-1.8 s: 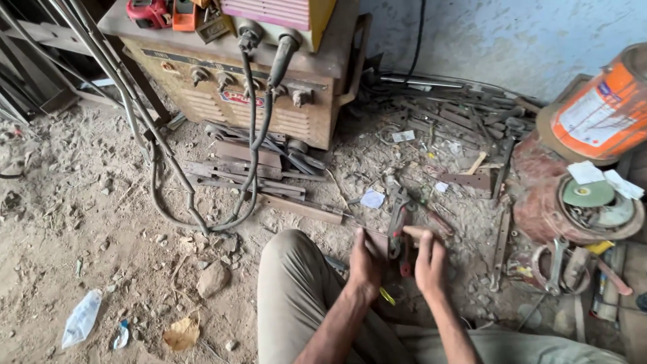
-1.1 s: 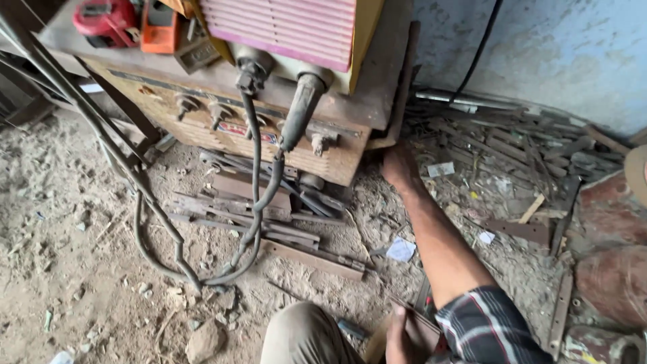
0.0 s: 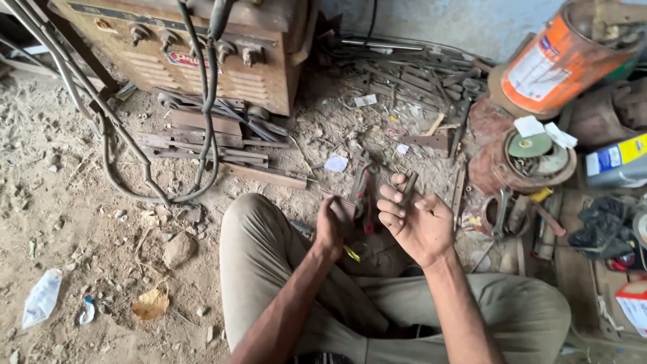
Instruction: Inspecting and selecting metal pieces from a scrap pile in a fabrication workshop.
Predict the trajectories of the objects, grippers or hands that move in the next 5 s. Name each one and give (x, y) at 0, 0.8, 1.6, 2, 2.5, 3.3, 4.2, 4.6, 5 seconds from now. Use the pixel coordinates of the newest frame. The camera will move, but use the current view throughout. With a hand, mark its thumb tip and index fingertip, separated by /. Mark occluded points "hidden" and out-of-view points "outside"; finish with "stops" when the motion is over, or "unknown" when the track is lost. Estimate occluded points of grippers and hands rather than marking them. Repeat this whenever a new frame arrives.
stack of rusty metal plates: (344, 211) (336, 204) (339, 202) (337, 213) (331, 215) (344, 220) (344, 233) (341, 235) (336, 232)
short metal cylinder: (408, 189) (384, 220) (397, 225) (406, 228) (420, 242) (520, 216) hidden hidden hidden
left hand: (330, 197)/(345, 205) (320, 190)/(331, 190) (328, 191)/(343, 195) (328, 199)/(339, 205) (320, 200)/(331, 203) (338, 208)/(350, 209) (338, 218)/(350, 230) (328, 211)/(344, 219) (324, 211)/(341, 221)
right hand: (422, 203)/(402, 184) (374, 228)/(381, 224) unknown

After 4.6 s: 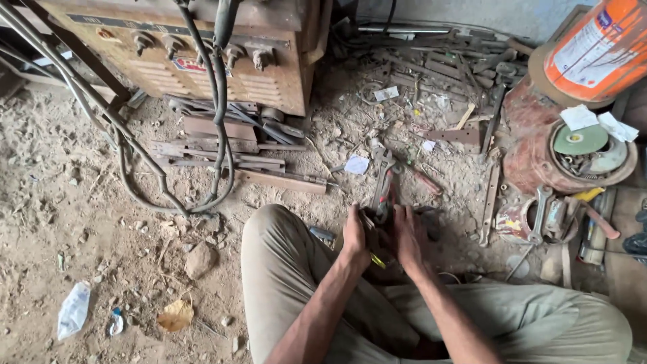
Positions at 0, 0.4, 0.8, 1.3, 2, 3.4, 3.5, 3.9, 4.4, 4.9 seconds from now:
stack of rusty metal plates: (368, 226) (363, 223) (357, 225) (355, 223) (360, 227) (381, 229) (378, 226) (374, 234) stops
triangular rusty plate: hidden hidden hidden hidden hidden (448, 244) (440, 229) (435, 235) (431, 230) (430, 231)
red-handled screwdriver: (424, 179) (424, 179) (423, 173) (354, 121) (342, 94) (484, 245) (479, 245) (463, 244) (462, 242) (475, 257)
left hand: (354, 201)/(371, 210) (350, 202)/(368, 212) (345, 204)/(360, 214) (343, 203)/(363, 208) (349, 208)/(360, 217) (368, 214)/(394, 221) (365, 212)/(388, 213) (361, 220)/(381, 220) stops
right hand: (385, 226)/(394, 206) (412, 199)/(414, 189) (417, 180)/(425, 176) (357, 124)/(356, 131) (337, 85)/(337, 88) (466, 233)/(471, 234) (460, 232)/(464, 235) (449, 235)/(452, 240) (447, 234)/(451, 235) (448, 234)/(446, 239)

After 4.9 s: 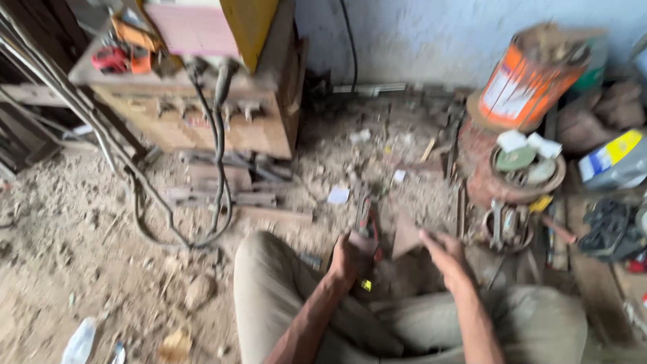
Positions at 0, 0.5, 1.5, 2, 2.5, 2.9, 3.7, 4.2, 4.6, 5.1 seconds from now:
stack of rusty metal plates: (361, 245) (363, 245) hidden hidden hidden (374, 247) (362, 249) (358, 245) (356, 239) (355, 255)
triangular rusty plate: (406, 235) (366, 245) hidden hidden hidden hidden hidden hidden hidden hidden
triangular rusty plate: hidden hidden hidden hidden (397, 181) (395, 261) (367, 248) hidden hidden hidden
red-handled screwdriver: (452, 256) (466, 268) stops
right hand: (421, 235)/(422, 240) (373, 242)/(379, 241) (329, 81)/(332, 74) (326, 75)/(330, 72) (407, 165)/(410, 170) (399, 244)/(399, 230) (368, 266)/(371, 241) (365, 266)/(371, 254) (364, 261)/(371, 254) (362, 266)/(372, 258)

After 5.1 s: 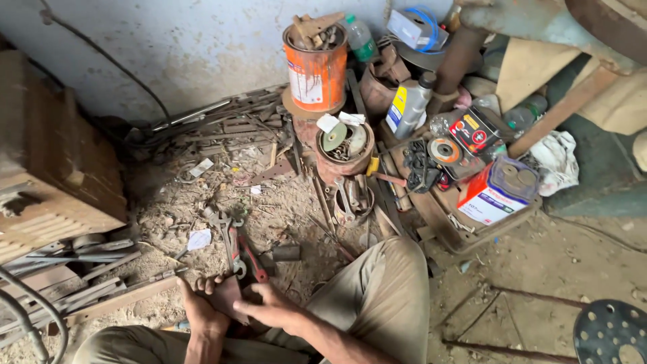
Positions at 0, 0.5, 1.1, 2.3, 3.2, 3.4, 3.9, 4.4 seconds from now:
stack of rusty metal plates: (228, 298) (234, 291) (226, 287) (229, 286) (222, 289) (226, 290) (230, 282) (262, 259)
left hand: (177, 278)/(202, 288) (197, 277)/(212, 271) (196, 273)/(209, 271) (196, 268)/(219, 263) (203, 278)/(224, 267) (210, 281)/(223, 275) (223, 278)/(233, 274) (237, 273)/(235, 263)
right hand: (238, 306)/(249, 290) (246, 290)/(243, 289) (249, 278)/(247, 279) (248, 278)/(246, 278) (239, 293)/(238, 281) (242, 299)/(240, 283) (243, 290)/(251, 278) (274, 260)/(275, 253)

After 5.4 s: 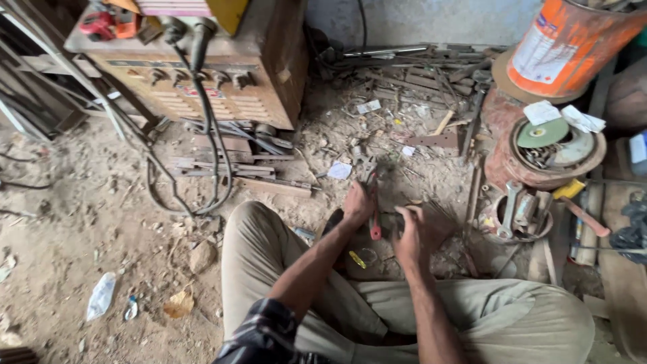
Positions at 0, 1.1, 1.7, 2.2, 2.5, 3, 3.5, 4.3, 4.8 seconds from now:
stack of rusty metal plates: (435, 229) (448, 221) stops
red-handled pipe wrench: (374, 207) (380, 185) (334, 141) (322, 118) stops
red and green handled pliers: (370, 180) (339, 109) stops
left hand: (375, 192)/(360, 187) (365, 195)/(357, 180) (341, 134)/(347, 148) (368, 194)/(375, 191) (371, 221)/(382, 214) (349, 143)/(348, 136) (289, 174)/(281, 151) (319, 197)/(329, 184) (325, 182)/(328, 181)
right hand: (396, 220)/(401, 207) (379, 233)/(388, 203) (389, 235)/(398, 213) (391, 237)/(397, 226) (399, 233)/(400, 224) (397, 223)/(401, 218) (399, 228)/(402, 222) (423, 221)/(426, 216) (469, 244)/(487, 233)

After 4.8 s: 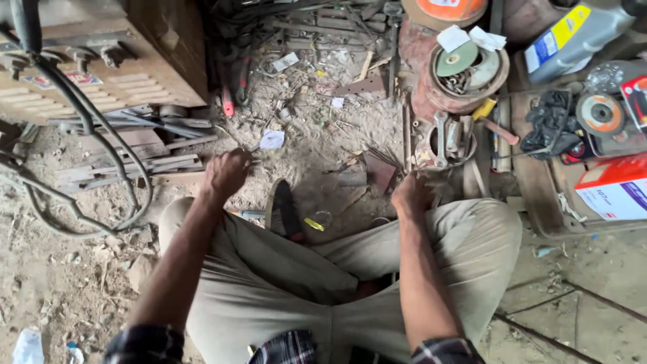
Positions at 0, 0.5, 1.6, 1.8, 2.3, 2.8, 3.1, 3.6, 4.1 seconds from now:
stack of rusty metal plates: (380, 172) (380, 172) (367, 164) (372, 163) (386, 155) (388, 158) (387, 162) (366, 157) (391, 163)
thin metal rod: (251, 151) (246, 150) (275, 151) (273, 152) (274, 148) (279, 139) (220, 63) hidden hidden
left hand: (245, 162)/(249, 160) (254, 168)/(255, 168) (284, 172)/(286, 175) (283, 175)/(283, 175) (283, 174)/(284, 172) (287, 167)/(290, 157) (234, 97)/(226, 103) (248, 185)/(250, 179) (239, 167)/(241, 156)
right hand: (398, 185)/(412, 170) (399, 179)/(412, 172) (373, 176)/(386, 153) (374, 175)/(385, 154) (383, 164)/(388, 150) (365, 160)/(370, 142) (371, 168)/(374, 153) (373, 167)/(374, 159) (383, 182)/(384, 172)

